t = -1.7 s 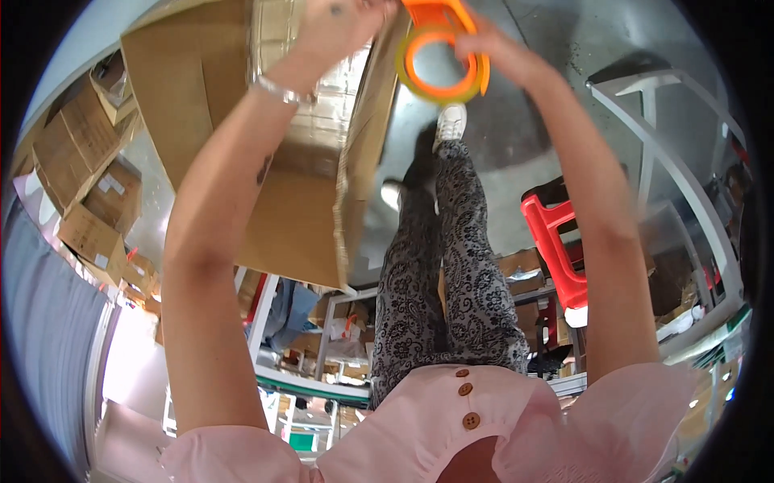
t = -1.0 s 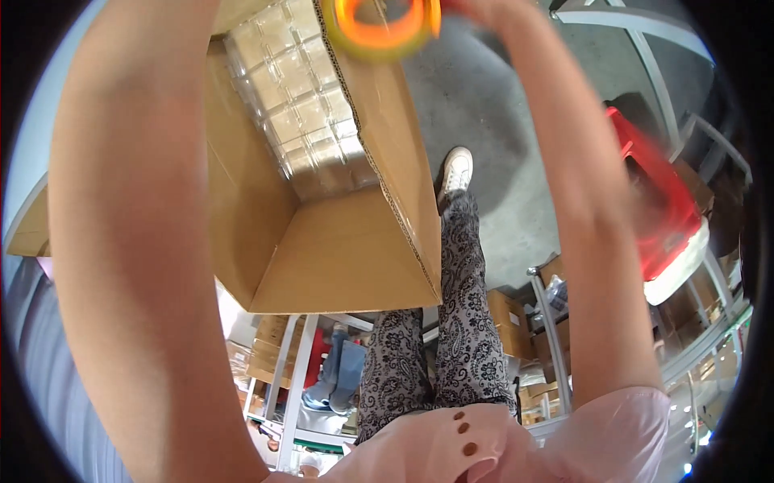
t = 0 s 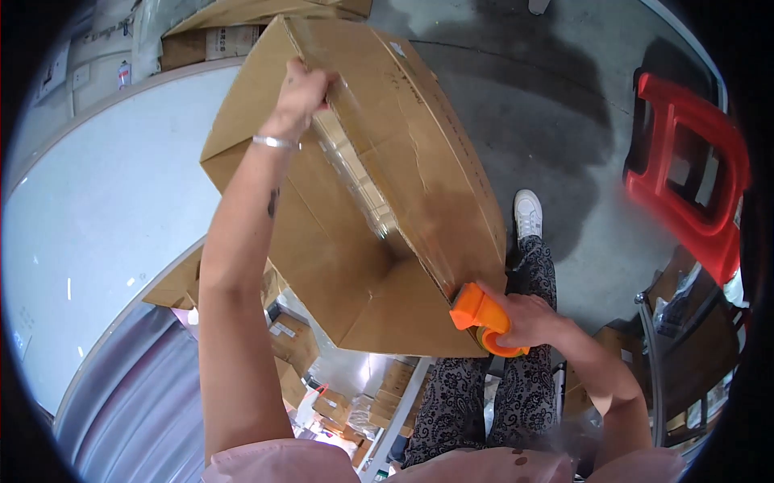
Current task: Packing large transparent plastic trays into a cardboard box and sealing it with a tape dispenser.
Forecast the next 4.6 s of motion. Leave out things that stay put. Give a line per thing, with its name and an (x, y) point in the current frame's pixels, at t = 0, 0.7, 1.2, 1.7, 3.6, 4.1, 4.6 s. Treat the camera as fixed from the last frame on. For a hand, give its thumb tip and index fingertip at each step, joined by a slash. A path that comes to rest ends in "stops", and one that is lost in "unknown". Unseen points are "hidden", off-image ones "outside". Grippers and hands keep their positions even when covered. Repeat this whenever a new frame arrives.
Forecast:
orange tape dispenser: (487, 319) (490, 317) (496, 318) (543, 366) (577, 316) (486, 368) (475, 360)
large open cardboard box: (363, 193) (374, 193) (389, 214) (439, 268) (528, 246) (539, 267) (550, 288)
left hand: (331, 67)/(317, 61) (366, 164)/(388, 152) (442, 286)/(459, 273) (457, 283)/(486, 274) (687, 178)/(674, 182) unknown
right hand: (497, 338)/(485, 279) (501, 338)/(493, 278) (506, 338)/(495, 281) (547, 383)/(547, 337) (570, 335)/(598, 295) (477, 379)/(509, 351) (465, 371)/(495, 342)

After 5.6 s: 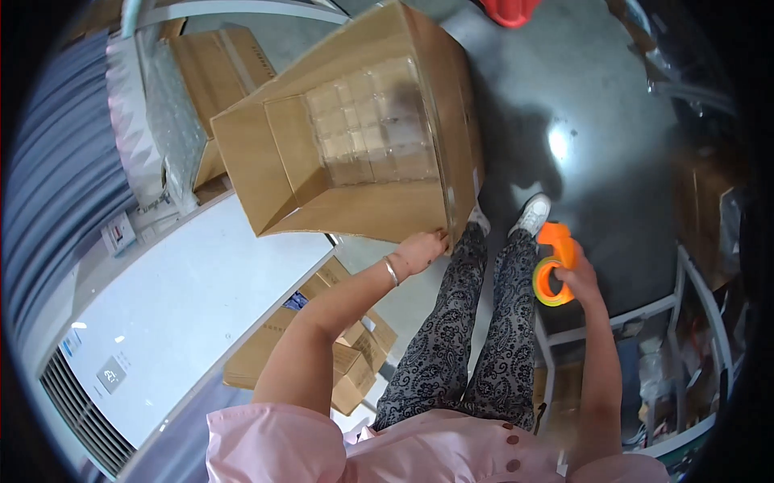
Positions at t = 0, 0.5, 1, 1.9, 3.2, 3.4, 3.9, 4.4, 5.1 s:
orange tape dispenser: (555, 262) (576, 279) (569, 293) (536, 431) hidden hidden hidden hidden hidden
large open cardboard box: (357, 133) (335, 196) (359, 181) (520, 120) (640, 203) (647, 189) stops
left hand: (432, 253)/(439, 247) (351, 301)/(353, 295) (329, 163)/(326, 172) (501, 132)/(490, 132) (541, 286)/(533, 276) (497, 288)/(496, 288) (443, 295)/(432, 297) (386, 333)/(395, 314) (231, 227)/(237, 219)
right hand: (555, 273)/(563, 243) (561, 289)/(570, 252) (549, 316)/(577, 273) (518, 473)/(559, 453) unknown

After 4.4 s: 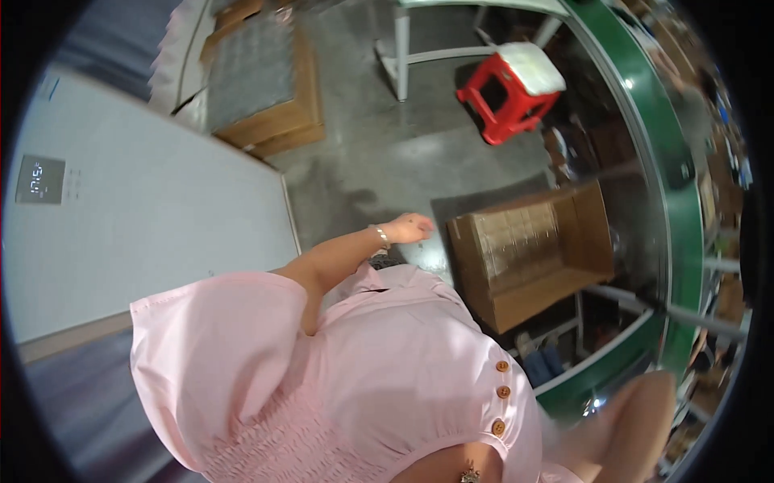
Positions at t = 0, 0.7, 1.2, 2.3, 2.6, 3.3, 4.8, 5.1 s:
large transparent plastic tray: (252, 70) (252, 70) (252, 70) (259, 60) (249, 50) (501, 81) (532, 255) (536, 250)
left hand: (428, 234)/(430, 228) (292, 150)/(292, 152) (229, 121)/(224, 126) (223, 78)/(222, 87) (206, 81)/(206, 86) (408, 25)/(417, 23) (496, 195)/(495, 196) (503, 198)/(498, 190)
right hand: outside outside outside (300, 52)/(312, 47) (289, 46)/(304, 37) (513, 202)/(529, 209) (565, 278)/(568, 289) (558, 288)/(564, 296)

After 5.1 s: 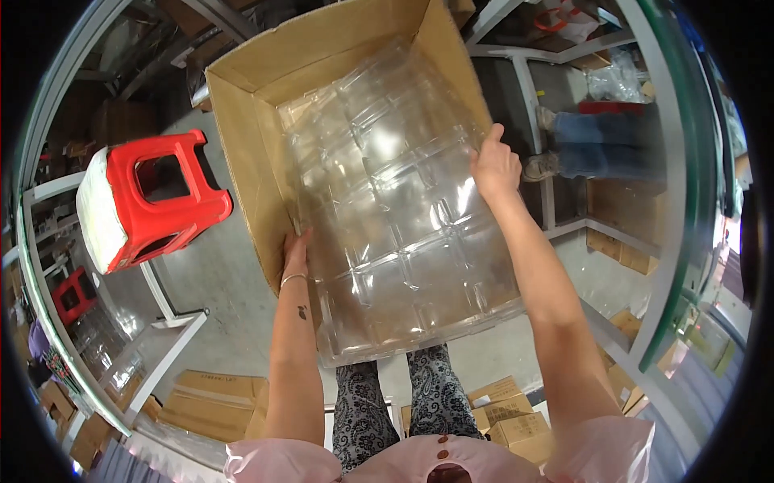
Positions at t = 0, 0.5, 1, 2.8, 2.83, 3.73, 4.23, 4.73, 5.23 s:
large transparent plastic tray: (397, 205) (374, 177) (372, 180) (367, 190) (367, 190) hidden hidden hidden hidden
left hand: (305, 228)/(295, 224) (302, 209)/(282, 194) (312, 205)/(294, 191) (280, 320)/(274, 310) (288, 324)/(283, 316) (319, 451)/(320, 445) (259, 443)/(262, 439) (241, 429)/(253, 424) (201, 438)/(204, 434)
right hand: (478, 152)/(496, 136) (460, 161)/(470, 149) (442, 163)/(452, 154) (398, 287)/(400, 272) (407, 283)/(408, 269) (216, 316)/(215, 308) (183, 410)/(183, 405) (144, 411)/(146, 410) (135, 403)/(139, 401)

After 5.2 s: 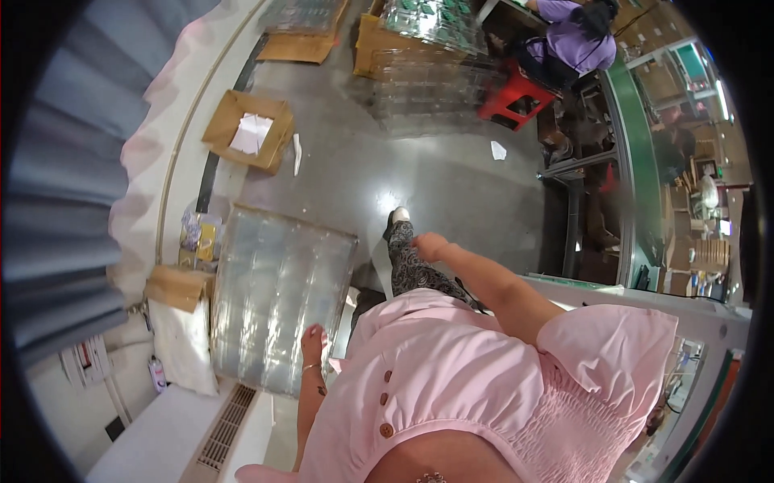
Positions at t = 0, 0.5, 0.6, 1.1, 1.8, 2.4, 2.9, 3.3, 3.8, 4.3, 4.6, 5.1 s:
large transparent plastic tray: (433, 92) (433, 92) (433, 92) (425, 96) (469, 109) (482, 90) (503, 101) (546, 138) (517, 231) (492, 264) (473, 263) (436, 157)
large transparent plastic tray: (433, 92) (433, 92) (433, 92) (426, 93) (466, 112) (462, 103) (490, 120) (530, 162) (466, 160) (422, 161) (422, 161) (413, 152)
left hand: (320, 328)/(318, 323) (325, 219)/(320, 224) (359, 158)/(344, 159) (413, 81)/(404, 60) (434, 103)/(443, 92) (427, 36)/(440, 36) (475, 7)/(467, 10) (504, 19)/(495, 18) (375, 145)/(377, 147) (358, 154)/(367, 151) (362, 159)/(349, 148) (392, 130)/(379, 135)
right hand: (422, 251)/(413, 248) (465, 175)/(460, 174) (471, 164)/(467, 164) (433, 185)/(431, 187) (419, 158)/(418, 158) (470, 167)/(464, 190) (531, 164)/(541, 177) (577, 223)/(588, 233) (575, 266)/(585, 281) (515, 254)/(531, 260) (494, 266)/(508, 268) (473, 173)/(477, 166)

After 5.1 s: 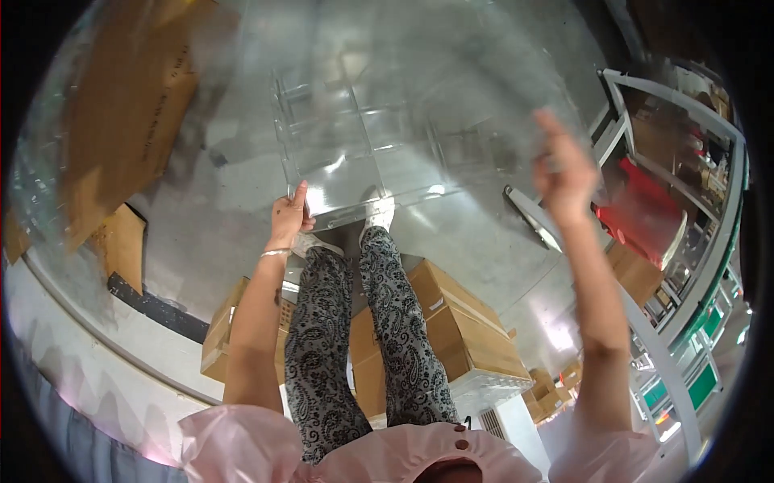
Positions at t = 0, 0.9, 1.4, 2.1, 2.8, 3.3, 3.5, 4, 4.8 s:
large transparent plastic tray: (399, 109) (402, 245) (371, 257) (360, 229) (349, 260) (291, 312) (269, 322) (320, 363) outside
large transparent plastic tray: (357, 139) (326, 253) (355, 254) (427, 179) (447, 215) (376, 258) (348, 258) (339, 292) (574, 429)
left hand: (298, 183)/(299, 207) (241, 291)/(266, 291) (267, 298)/(281, 300) (158, 328)/(169, 321) (104, 293)/(112, 285) (66, 348)/(64, 341) unknown
right hand: (544, 160)/(542, 137) (454, 297)/(436, 287) (435, 304)/(412, 286) (489, 342)/(489, 290) (446, 428)/(473, 373) (384, 433)/(396, 397) (371, 437)/(384, 413) (393, 411)/(421, 384) outside

